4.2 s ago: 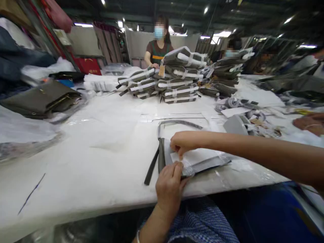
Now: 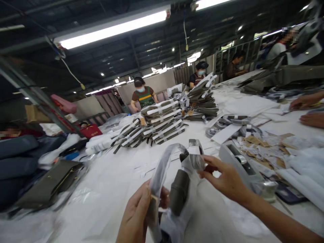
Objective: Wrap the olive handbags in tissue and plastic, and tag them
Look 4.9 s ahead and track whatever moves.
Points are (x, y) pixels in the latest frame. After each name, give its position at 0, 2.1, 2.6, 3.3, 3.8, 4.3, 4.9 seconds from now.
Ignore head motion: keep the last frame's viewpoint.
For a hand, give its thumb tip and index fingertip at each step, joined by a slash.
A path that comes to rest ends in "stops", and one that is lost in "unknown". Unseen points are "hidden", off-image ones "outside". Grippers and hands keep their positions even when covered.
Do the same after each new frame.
olive handbag wrapped in tissue: (177, 196) hidden hidden (167, 198) (160, 215) (159, 227) (163, 222)
coiled strap in plastic: (195, 155) hidden hidden (165, 165) (160, 174) (161, 182) (168, 171)
white paper strip: hidden hidden (249, 129) (217, 179) (196, 189) (176, 178) (166, 168)
right hand: (200, 171)/(198, 157) (239, 133)/(245, 133) (245, 130)/(249, 132) (203, 166)/(200, 165) (188, 185)/(180, 175) (173, 182)/(173, 184) (167, 181)/(169, 172)

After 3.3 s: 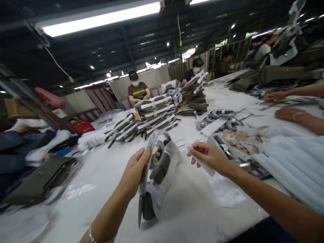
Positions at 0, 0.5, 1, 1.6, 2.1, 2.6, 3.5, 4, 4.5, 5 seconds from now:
olive handbag wrapped in tissue: (158, 177) (152, 190) (151, 198) (154, 196) (153, 195) (153, 197) (151, 200) (154, 200) (164, 190) (159, 193)
coiled strap in plastic: (157, 151) (152, 158) (153, 164) (159, 155) (157, 155) (158, 156) (157, 158) (160, 158) (160, 157) (159, 164)
white paper strip: (201, 161) (183, 169) (166, 162) (157, 153) (156, 153) (157, 154) (157, 157) (157, 160) stops
left hand: (149, 149)/(156, 153) (150, 152)/(158, 155) (156, 158)/(159, 163) (158, 159)/(159, 151) (155, 158)/(157, 150) (156, 159)/(150, 144) (157, 163)/(158, 154) (154, 162)/(158, 158) (155, 170)/(155, 152) (159, 164)/(158, 157)
right hand: (190, 151)/(188, 152) (176, 166)/(170, 160) (163, 165)/(164, 168) (158, 163)/(160, 157) (163, 162)/(160, 156) (159, 159)/(158, 158) (160, 163)/(158, 157) (159, 162)/(165, 165) (158, 164)/(163, 165) (173, 164)/(171, 159)

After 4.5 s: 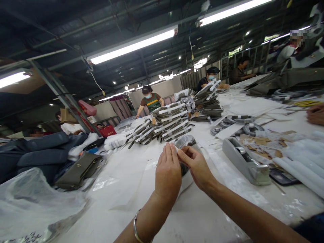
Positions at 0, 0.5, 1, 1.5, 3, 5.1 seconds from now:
olive handbag wrapped in tissue: (183, 174) (176, 177) (179, 174) (179, 174) (181, 178) hidden
coiled strap in plastic: (179, 147) (177, 154) (174, 155) (172, 156) (184, 160) hidden
white paper strip: (177, 150) (176, 151) (175, 151) (175, 151) (184, 157) (196, 176)
left hand: (175, 158)/(175, 145) (179, 153)/(177, 149) (178, 151)/(172, 146) (178, 152)/(173, 146) (184, 155)/(181, 151) unknown
right hand: (179, 150)/(181, 154) (190, 153)/(188, 151) (253, 156)/(253, 162) (265, 177)/(267, 180) (188, 158)/(191, 139) unknown

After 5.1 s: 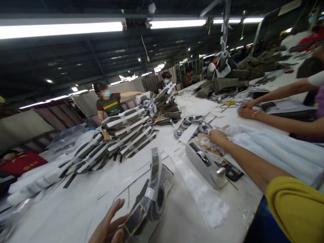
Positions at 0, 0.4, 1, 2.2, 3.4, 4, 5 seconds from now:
brown hang tag with string: hidden (203, 125) (173, 193) (186, 229) (198, 229) (205, 214) (211, 235)

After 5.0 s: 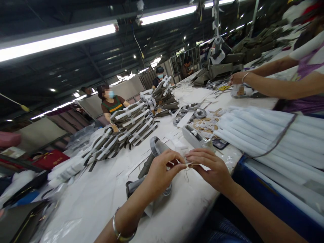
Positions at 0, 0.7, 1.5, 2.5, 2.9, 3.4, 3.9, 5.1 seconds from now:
olive handbag wrapped in tissue: (146, 181) (146, 181) (146, 181) (142, 193) (141, 189) (144, 190) (146, 192) (148, 194)
brown hang tag with string: (189, 164) (186, 171) (166, 186) (151, 181) (146, 193) (152, 187) (156, 192) (155, 194)
left hand: (187, 165)/(185, 167) (166, 149)/(166, 148) (147, 160)/(150, 154) (140, 176)/(143, 177) (122, 176)/(125, 183) (136, 179)/(138, 181) (139, 181)/(141, 181) (148, 185)/(150, 179)
right hand: (191, 164)/(187, 160) (184, 178)/(180, 171) (159, 174)/(158, 173) (145, 175)/(148, 182) (148, 197)/(150, 186) (161, 190)/(161, 189) (167, 194)/(162, 195) (169, 199)/(158, 203)

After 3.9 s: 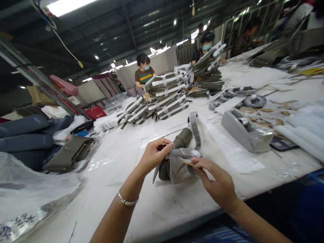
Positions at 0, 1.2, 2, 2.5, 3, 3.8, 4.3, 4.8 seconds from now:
olive handbag wrapped in tissue: (176, 159) (176, 161) (175, 158) (175, 160) (176, 163) (176, 166) (176, 167) (176, 163)
brown hang tag with string: (188, 162) (186, 164) (181, 167) (183, 164) (193, 162) (179, 156) (175, 150) (168, 148)
left hand: (174, 146)/(173, 147) (179, 153)/(181, 149) (179, 154)/(181, 150) (179, 154)/(181, 150) (182, 154)/(183, 151) (176, 148)/(178, 141) (181, 158)/(184, 144) (171, 147)/(169, 149)
right hand: (198, 169)/(194, 167) (200, 174)/(190, 172) (186, 171)/(182, 169) (191, 172)/(188, 169) (192, 164)/(192, 161) (180, 151)/(180, 139) (178, 147)/(171, 127) (181, 150)/(175, 140)

